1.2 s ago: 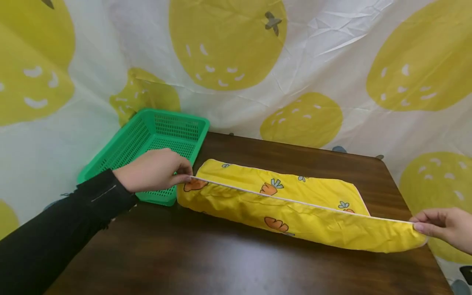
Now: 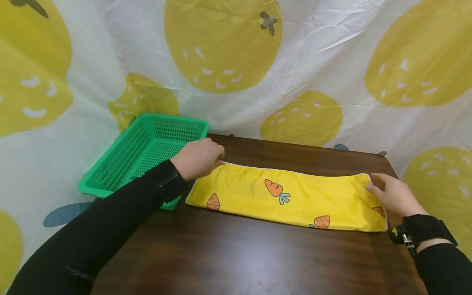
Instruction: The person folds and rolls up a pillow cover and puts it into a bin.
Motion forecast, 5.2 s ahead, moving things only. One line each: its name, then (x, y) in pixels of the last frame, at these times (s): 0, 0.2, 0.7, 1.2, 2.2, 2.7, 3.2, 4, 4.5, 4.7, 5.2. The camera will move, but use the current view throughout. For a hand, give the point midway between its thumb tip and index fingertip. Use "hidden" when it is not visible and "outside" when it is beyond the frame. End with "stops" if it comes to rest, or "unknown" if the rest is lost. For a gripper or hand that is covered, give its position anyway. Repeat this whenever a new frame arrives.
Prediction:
yellow carrot-print pillow cover: (289, 197) (288, 198) (285, 197) (299, 225) (295, 225) (293, 224) (292, 202) (297, 199) (314, 198) stops
left hand: (218, 163) (216, 192) (208, 214) (216, 214) (203, 184) (198, 185) (210, 189) (227, 213) (243, 219) stops
right hand: (355, 178) (349, 196) (344, 206) (373, 218) (357, 203) (352, 198) unknown

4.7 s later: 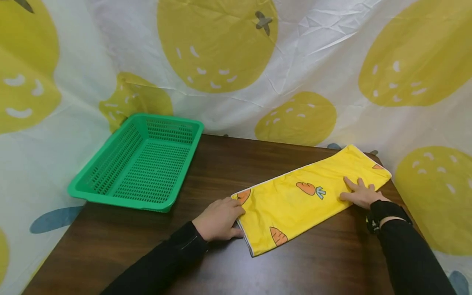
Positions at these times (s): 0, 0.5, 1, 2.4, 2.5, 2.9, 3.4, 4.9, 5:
left hand: (241, 219) (240, 218) (240, 218) (237, 211) (234, 208) (233, 198) (234, 194) (235, 207) (236, 206)
right hand: (331, 184) (265, 221) (249, 240) (251, 234) (253, 236) (258, 246) (259, 242) stops

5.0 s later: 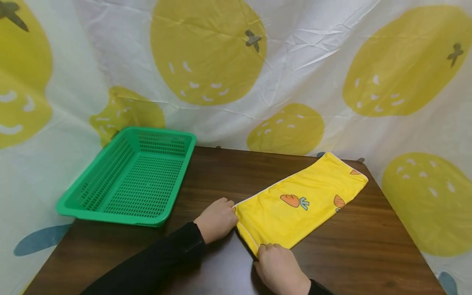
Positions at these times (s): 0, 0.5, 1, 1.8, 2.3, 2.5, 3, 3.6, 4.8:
left hand: (230, 217) (230, 211) (232, 208) (240, 212) (242, 216) (239, 219) (236, 220) (234, 221) (237, 216)
right hand: (257, 252) (261, 248) (262, 248) (265, 251) (265, 251) (265, 250) (264, 247) (262, 251) (271, 249)

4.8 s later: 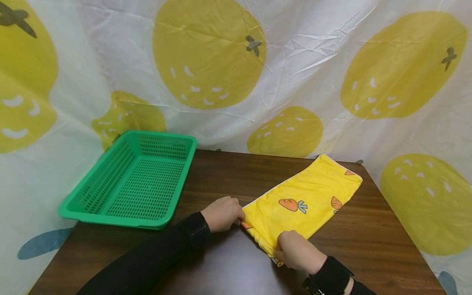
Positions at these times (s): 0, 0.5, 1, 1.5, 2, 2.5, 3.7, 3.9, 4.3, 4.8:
left hand: (237, 218) (240, 214) (245, 210) (241, 216) (235, 225) (236, 225) (242, 212) (245, 214) (237, 227) (239, 223)

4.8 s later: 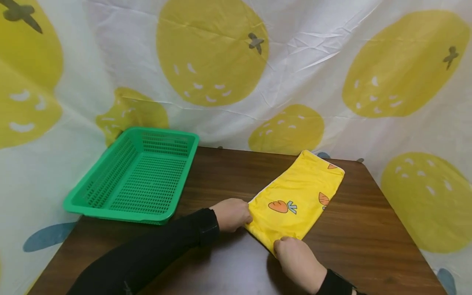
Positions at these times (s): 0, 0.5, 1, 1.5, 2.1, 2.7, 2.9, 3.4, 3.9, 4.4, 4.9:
left hand: (240, 220) (244, 215) (246, 211) (241, 216) (244, 218) (240, 222) (242, 216) (248, 209) (246, 212) (241, 217) (245, 214)
right hand: (273, 247) (278, 245) (277, 246) (278, 251) (281, 242) (282, 247) (280, 252) (283, 244) (286, 241) stops

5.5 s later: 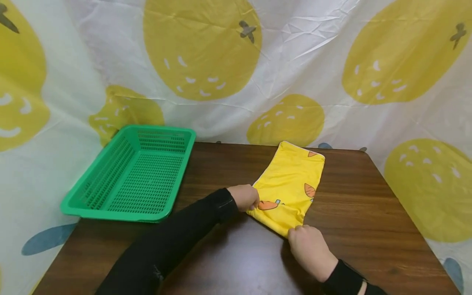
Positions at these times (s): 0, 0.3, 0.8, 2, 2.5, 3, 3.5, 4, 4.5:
yellow carrot-print pillow cover: (288, 189) (289, 189) (288, 191) (286, 188) (283, 188) (283, 188) (281, 195) stops
right hand: (288, 233) (289, 230) (290, 229) (285, 233) (286, 226) (286, 230) (286, 242) stops

